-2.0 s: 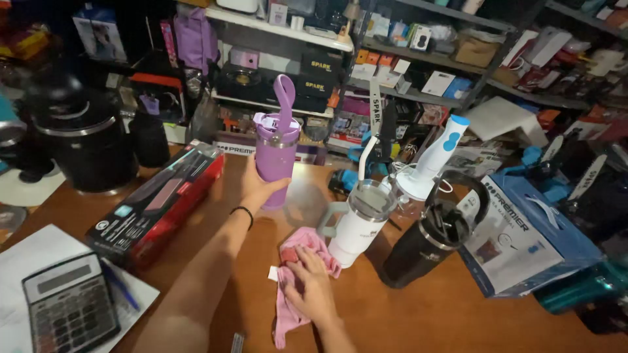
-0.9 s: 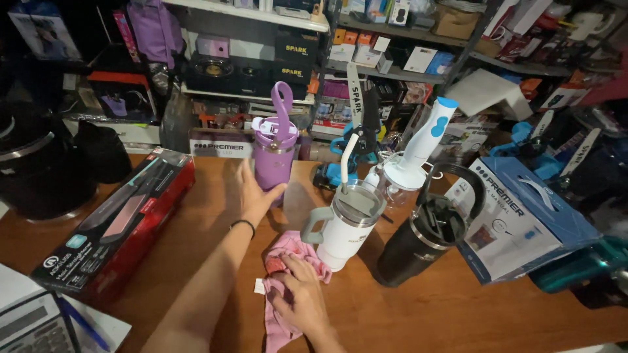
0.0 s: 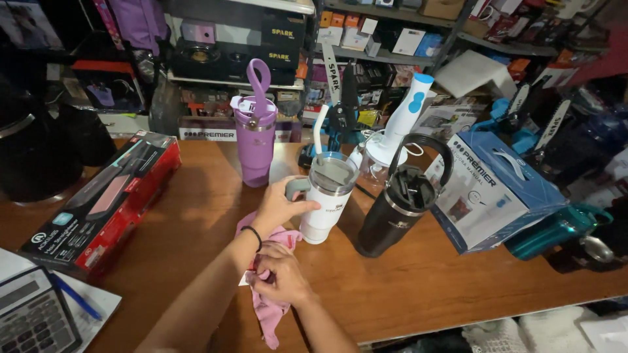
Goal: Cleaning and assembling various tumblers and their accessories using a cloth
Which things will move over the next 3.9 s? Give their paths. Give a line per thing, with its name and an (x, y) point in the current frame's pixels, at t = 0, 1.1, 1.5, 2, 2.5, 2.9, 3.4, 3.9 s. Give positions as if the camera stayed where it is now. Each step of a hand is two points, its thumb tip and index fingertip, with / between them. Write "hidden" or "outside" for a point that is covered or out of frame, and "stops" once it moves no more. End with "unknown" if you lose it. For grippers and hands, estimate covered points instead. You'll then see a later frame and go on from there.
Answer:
white tumbler with grey handle: (325, 206) (211, 266) (204, 269) (189, 297) (191, 299) (209, 292) (202, 298) (196, 298)
clear tumbler lid with grey slider: (333, 173) (206, 225) (199, 228) (181, 267) (180, 276) (204, 283) (198, 292) (192, 285)
metal straw with white bent tip: (318, 135) (172, 188) (167, 189) (170, 213) (178, 221) (192, 234) (197, 242) (197, 233)
pink cloth: (268, 275) (287, 245) (281, 255) (213, 282) (217, 283) (241, 273) (236, 298) (231, 285)
left hand: (318, 206)/(307, 183) (199, 278)/(183, 259) (194, 275)/(153, 266) (193, 296)/(171, 278) (196, 307)/(150, 303) (202, 314)/(189, 278) (201, 327)/(192, 294) (205, 319)/(161, 310)
right hand: (248, 274)/(259, 274) (261, 257)/(279, 229) (284, 241)/(291, 222) (183, 264)/(174, 232) (191, 297)/(196, 287) (214, 263)/(226, 257) (207, 297)/(214, 297) (216, 315)/(218, 302)

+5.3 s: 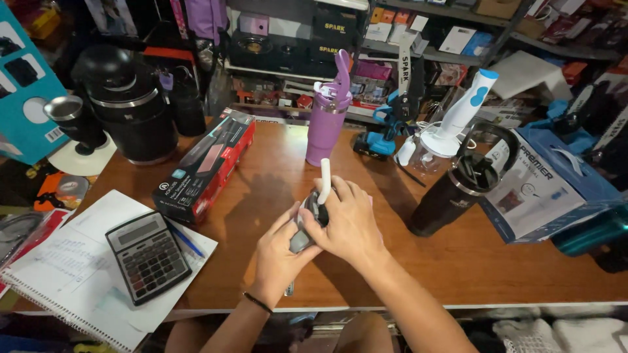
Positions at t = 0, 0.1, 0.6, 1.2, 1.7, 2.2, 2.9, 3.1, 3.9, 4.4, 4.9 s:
white tumbler with grey handle: (302, 238) (303, 239) (302, 236) (308, 239) (311, 239) (314, 246) (305, 256) (304, 258) (306, 250) (309, 249) (304, 261)
clear tumbler lid with grey slider: (316, 211) (316, 211) (322, 212) (331, 228) (334, 232) (327, 243) (325, 255) (325, 262) (325, 243) (359, 228) (505, 272)
metal straw with white bent tip: (325, 186) (325, 187) (335, 213) (371, 237) (379, 239) (377, 245) (361, 246) (359, 251) (355, 221) (365, 201) (456, 234)
left hand: (323, 245)/(309, 214) (323, 245)/(309, 213) (316, 239)/(290, 226) (322, 254)/(292, 239) (322, 261)/(288, 245) (313, 276)/(309, 234) (303, 280)/(297, 261) (304, 285)/(297, 261) (303, 272)/(297, 245) (305, 281)/(297, 251) (291, 289)/(262, 282)
right hand: (303, 210)/(316, 184) (303, 211)/(314, 186) (311, 239)/(300, 178) (338, 261)/(309, 204) (338, 270)/(317, 203) (338, 290)/(359, 188) (313, 290)/(349, 214) (318, 295)/(338, 216) (299, 269)/(358, 207) (345, 268)/(385, 191) (503, 344)/(582, 261)

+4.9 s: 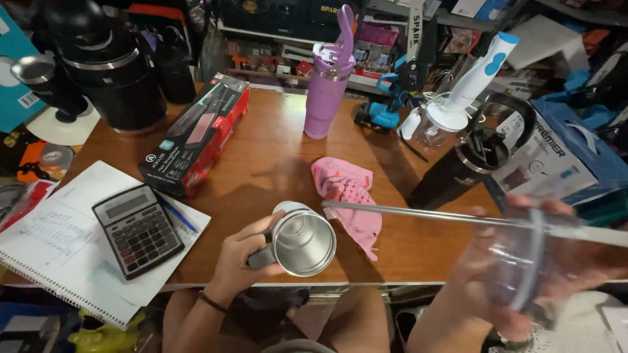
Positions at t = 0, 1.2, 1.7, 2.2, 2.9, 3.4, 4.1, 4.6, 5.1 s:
white tumbler with grey handle: (300, 238) (273, 82) (301, 215) (303, 258) (295, 256) (292, 251) (278, 221) (311, 228) (310, 216)
clear tumbler lid with grey slider: (520, 260) (412, 176) (375, 146) (280, 173) (272, 159) stops
metal straw with white bent tip: (471, 220) (401, 166) (377, 124) (255, 158) (286, 161) stops
pink cloth: (348, 199) (348, 199) (348, 199) (348, 199) (348, 199) (352, 198) (337, 270) (339, 306) (356, 289)
left hand: (286, 266)/(256, 259) (292, 159)/(317, 139) (296, 256)/(288, 222) (289, 297)/(246, 295) (282, 292)/(270, 273) (284, 286)/(250, 280) (294, 264)/(282, 266) (327, 276)/(326, 282) (317, 272)/(313, 281)
right hand: (509, 333)/(611, 251) (347, 175)/(408, 149) (313, 153)/(348, 107) (274, 179)/(248, 147) (285, 208)/(278, 158) (349, 198)/(351, 177) (337, 274)/(324, 275) (332, 272)/(329, 270) (341, 293)/(335, 285)

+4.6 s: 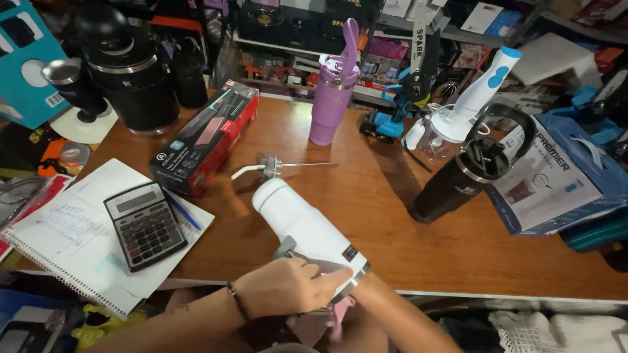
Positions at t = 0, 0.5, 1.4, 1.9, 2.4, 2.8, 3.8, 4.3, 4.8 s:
white tumbler with grey handle: (309, 233) (310, 222) (317, 213) (293, 194) (279, 190) (273, 208) (311, 202) (307, 235) (296, 197)
pink cloth: (336, 314) (355, 298) (367, 319) (350, 246) (322, 237) (327, 228) (377, 219) (340, 202) (328, 221)
left hand: (323, 281)/(323, 288) (314, 277)/(310, 287) (316, 257)/(303, 271) (316, 252)/(307, 259) (313, 255)/(304, 263) (308, 251)/(301, 257) (304, 230)/(288, 226) (307, 237)/(291, 247) (287, 215)/(288, 184)
right hand: (332, 281)/(329, 279) (340, 303)/(335, 295) (364, 290)/(345, 270) (329, 260)/(355, 230) (328, 269)/(327, 243) (339, 237)/(335, 228) (343, 245)/(349, 230) (370, 212)/(380, 205) (303, 263)/(309, 244)

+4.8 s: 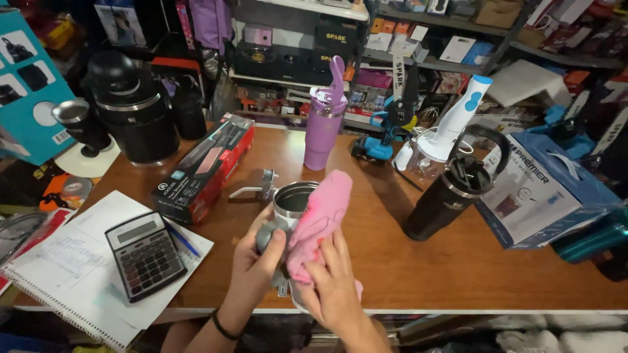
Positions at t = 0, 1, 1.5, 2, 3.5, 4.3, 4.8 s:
white tumbler with grey handle: (292, 216) (296, 234) (288, 216) (288, 214) (306, 210) (306, 216) (306, 216)
clear tumbler lid with grey slider: (268, 184) (268, 184) (268, 184) (268, 184) (268, 184) (265, 185) (264, 168)
metal straw with white bent tip: (253, 189) (253, 189) (253, 189) (253, 189) (253, 189) (278, 190) (272, 180)
pink cloth: (320, 227) (354, 276) (353, 291) (352, 298) (369, 234) (379, 226) (379, 226)
left hand: (284, 233)/(284, 204) (227, 218)/(244, 212) (212, 203)/(224, 218) (219, 213)/(227, 214) (289, 212)/(284, 208) (258, 209)/(260, 162) (266, 188)/(262, 150)
right hand: (300, 280)/(306, 260) (336, 221)/(318, 203) unknown

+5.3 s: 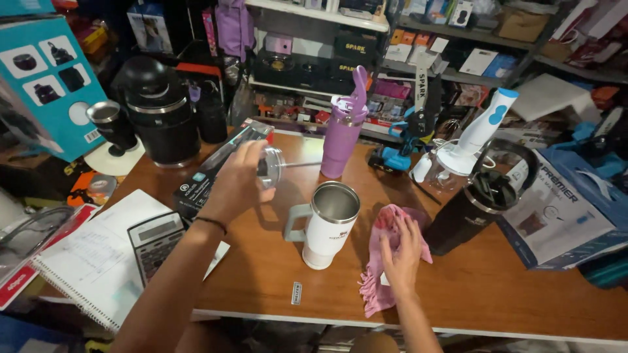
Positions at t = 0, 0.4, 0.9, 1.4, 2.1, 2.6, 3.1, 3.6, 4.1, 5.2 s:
clear tumbler lid with grey slider: (270, 168) (323, 195) (361, 262) (366, 265) (355, 272) (359, 281) (377, 287) (371, 287) (367, 290) (335, 286)
metal straw with white bent tip: (289, 166) (287, 187) (282, 225) (340, 225) (329, 236) (329, 245) (188, 216) (261, 234) (263, 243) (274, 240)
left hand: (270, 190)/(267, 143) (318, 228)/(315, 159) (345, 307)/(378, 223) (336, 280)/(324, 234) (332, 250)/(342, 243) (322, 247)/(332, 240) (176, 196)/(174, 189) (271, 209)/(268, 209) (271, 214)/(264, 213) (309, 258)/(345, 255)
right hand: (386, 234)/(398, 215) (353, 211)/(378, 180) (362, 262)/(355, 245) (356, 270)/(362, 249) (351, 313)/(348, 264) (358, 312)/(358, 253) (369, 324)/(383, 261) (359, 330)/(384, 258) (355, 333)/(380, 261) (369, 309)/(380, 289)

